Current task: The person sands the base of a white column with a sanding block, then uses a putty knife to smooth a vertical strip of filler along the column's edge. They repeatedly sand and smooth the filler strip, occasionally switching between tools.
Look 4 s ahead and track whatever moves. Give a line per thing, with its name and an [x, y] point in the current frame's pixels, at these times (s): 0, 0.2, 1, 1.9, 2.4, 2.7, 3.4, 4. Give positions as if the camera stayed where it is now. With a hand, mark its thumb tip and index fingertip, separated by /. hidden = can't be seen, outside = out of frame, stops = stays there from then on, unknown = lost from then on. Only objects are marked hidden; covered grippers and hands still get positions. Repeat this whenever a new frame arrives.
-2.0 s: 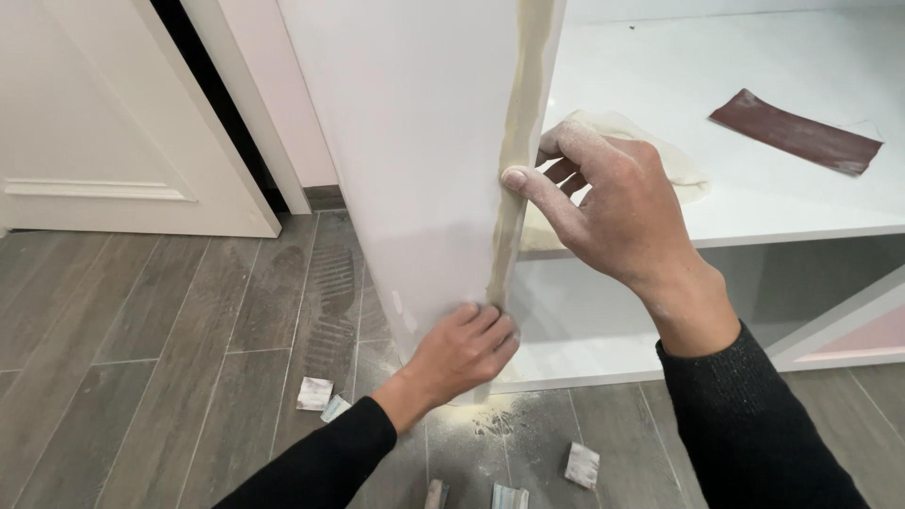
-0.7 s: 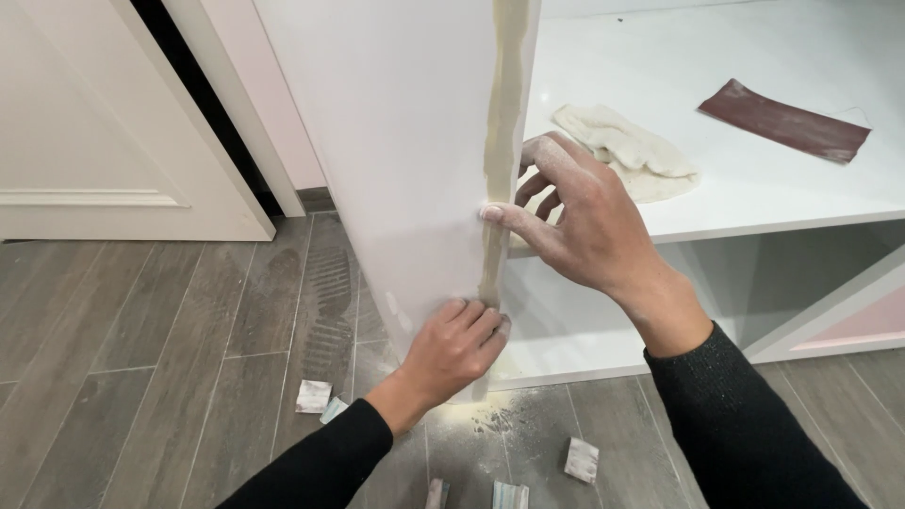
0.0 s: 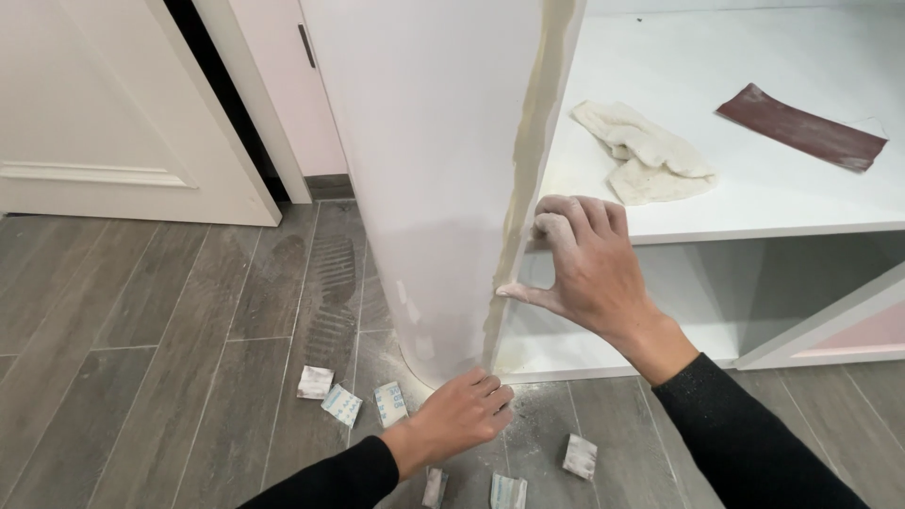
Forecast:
left hand: [488, 400]/[488, 414] [504, 412]/[508, 428] [432, 429]/[436, 437] [428, 426]/[435, 430] [417, 429]/[421, 435] [419, 428]/[423, 434] [422, 433]/[431, 437] [423, 430]/[434, 434]
right hand: [494, 293]/[543, 234] [476, 304]/[539, 239] [471, 335]/[516, 317] [493, 347]/[523, 342] [489, 368]/[516, 356] [490, 375]/[516, 383] [502, 388]/[511, 413] [525, 389]/[485, 396]

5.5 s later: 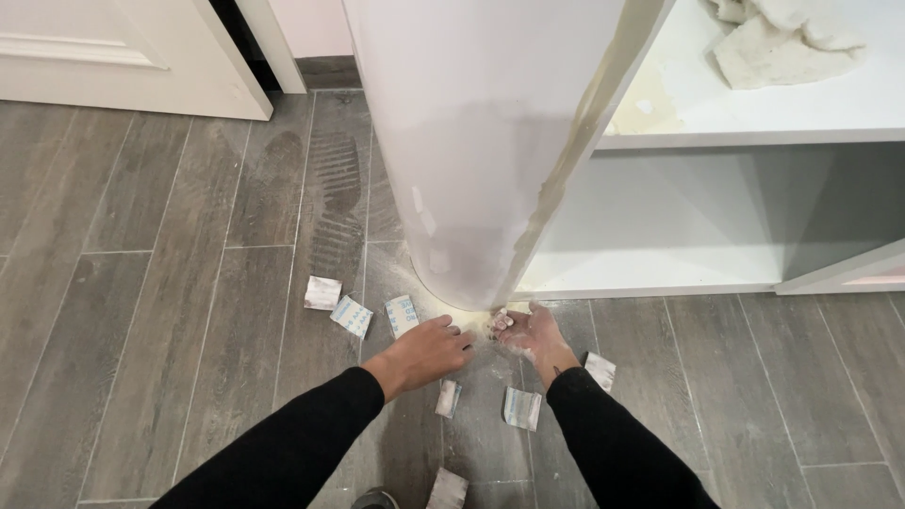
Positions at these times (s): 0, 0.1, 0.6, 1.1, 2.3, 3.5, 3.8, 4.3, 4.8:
left hand: [445, 353]/[454, 356] [443, 352]/[451, 357] [437, 353]/[447, 356] [440, 351]/[449, 355] [451, 328]/[457, 332] [509, 336]/[526, 343] [612, 252]/[609, 261] unknown
right hand: [532, 305]/[494, 311] [532, 306]/[496, 310] [539, 307]/[500, 311] [543, 301]/[506, 303] [576, 261]/[524, 265] [574, 214]/[503, 239] [637, 184]/[610, 167] unknown

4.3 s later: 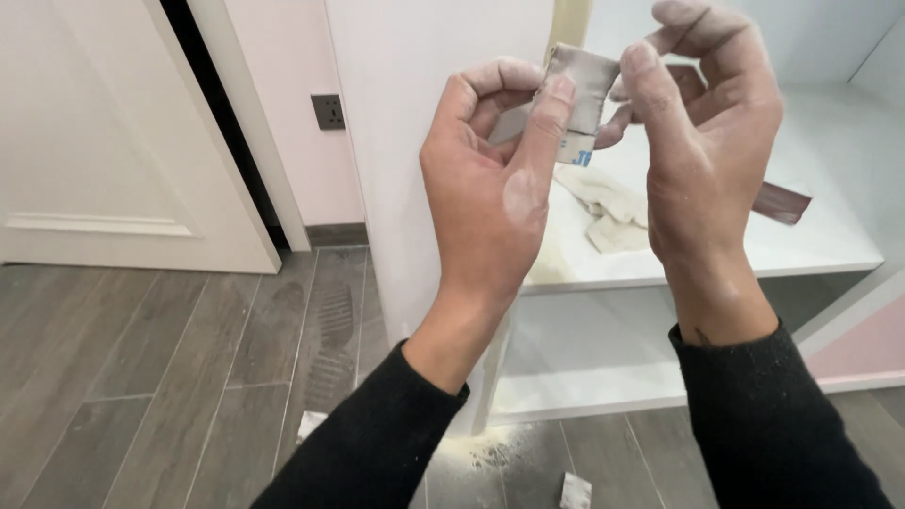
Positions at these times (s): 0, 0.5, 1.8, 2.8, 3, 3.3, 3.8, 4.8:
small folded piece of sandpaper: [580, 99] [593, 141] [600, 150] [611, 160] [614, 141] [656, 123] [607, 160] [556, 226]
left hand: [561, 90]/[541, 83] [558, 134]/[555, 152] [580, 170]/[568, 163] [584, 141]/[581, 169] [585, 127]/[579, 149] [569, 172]/[523, 44] [543, 226]/[502, 47] [522, 168]/[439, 46]
right hand: [631, 46]/[654, 27] [636, 131]/[613, 135] [608, 166]/[649, 78] [592, 156]/[588, 165] [605, 132]/[595, 150] [644, 114]/[645, 115] [578, 166]/[599, 153] [534, 219]/[554, 231]

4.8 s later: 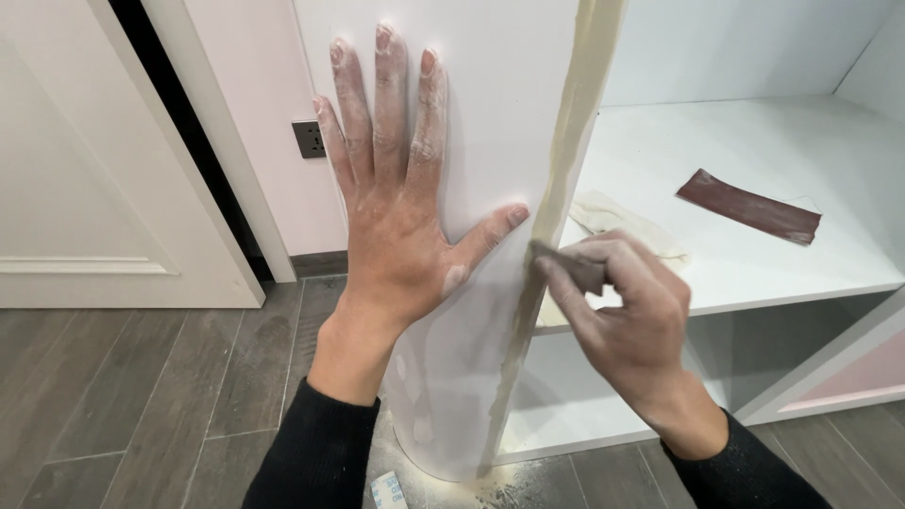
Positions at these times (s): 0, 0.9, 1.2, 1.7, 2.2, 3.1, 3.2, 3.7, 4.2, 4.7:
small folded piece of sandpaper: [568, 266] [543, 299] [545, 292] [548, 299] [546, 311] [584, 234] [584, 236] [590, 242] [583, 268] [590, 261]
left hand: [531, 205]/[433, 71] [534, 204]/[435, 71] [535, 205]/[434, 71] [541, 222]/[438, 73] [570, 271]/[460, 68] [532, 268]/[484, 133] [531, 268]/[486, 132] [547, 292]/[528, 155] [518, 339]/[501, 157] [523, 338]/[507, 158]
right hand: [543, 258]/[567, 272] [529, 287]/[539, 284] [530, 285]/[542, 285] [531, 294]/[542, 288] [535, 308]/[550, 303] [556, 232]/[583, 227] [559, 229]/[581, 229] [562, 235]/[590, 242] [562, 253]/[576, 260] [562, 257]/[572, 245]

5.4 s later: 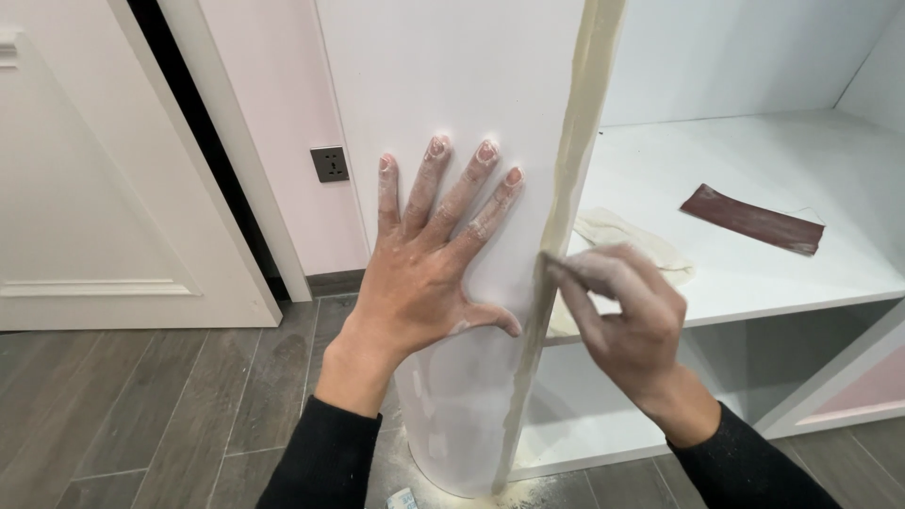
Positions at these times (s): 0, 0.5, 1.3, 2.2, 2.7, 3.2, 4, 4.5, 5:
small folded piece of sandpaper: [566, 270] [563, 276] [570, 263] [534, 323] [546, 305] [546, 310] [551, 298] [562, 280] [561, 285]
right hand: [553, 270]/[566, 264] [547, 274]/[561, 272] [566, 257]/[571, 255] [528, 325]/[533, 309] [536, 308]/[540, 292] [528, 308]/[540, 299] [534, 289]/[543, 284] [544, 263]/[565, 288] [543, 270]/[565, 294]

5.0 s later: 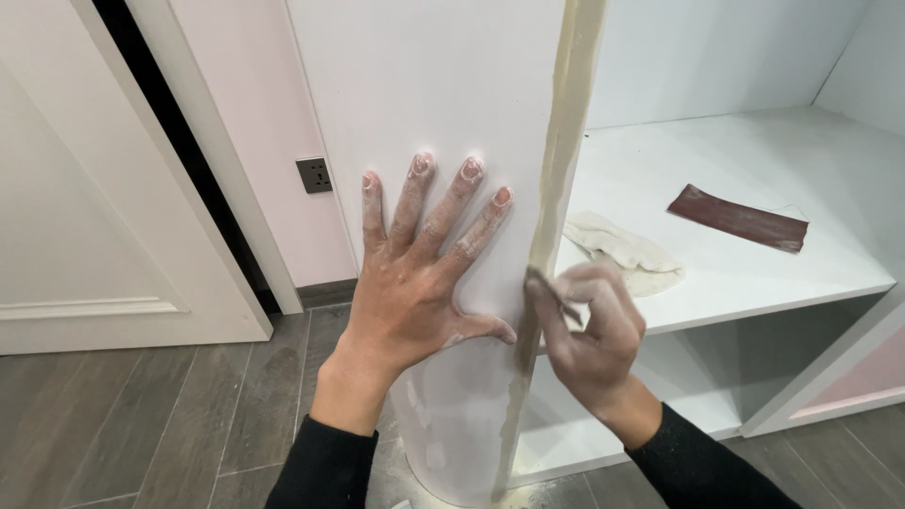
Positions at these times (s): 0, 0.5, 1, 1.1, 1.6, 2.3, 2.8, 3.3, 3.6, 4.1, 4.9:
small folded piece of sandpaper: [553, 296] [537, 338] [538, 327] [535, 324] [551, 299] [549, 303] [544, 311] [548, 274] [551, 277] [538, 306] [533, 303]
left hand: [525, 345]/[507, 199] [529, 348]/[512, 196] [525, 346]/[513, 196] [530, 348]/[514, 198] [524, 348]/[509, 195] [534, 346]/[512, 193] [525, 346]/[509, 192] [539, 350]/[506, 195] [529, 337]/[508, 195] [509, 316]/[508, 192] [508, 317]/[503, 196]
right hand: [535, 280]/[557, 304] [520, 327]/[534, 330] [515, 315]/[533, 318] [511, 317]/[534, 318] [527, 303]/[546, 299] [532, 305]/[580, 330] [529, 316]/[572, 342] [535, 274]/[581, 309] [539, 276]/[577, 309] [524, 308]/[559, 325] [516, 308]/[555, 332]

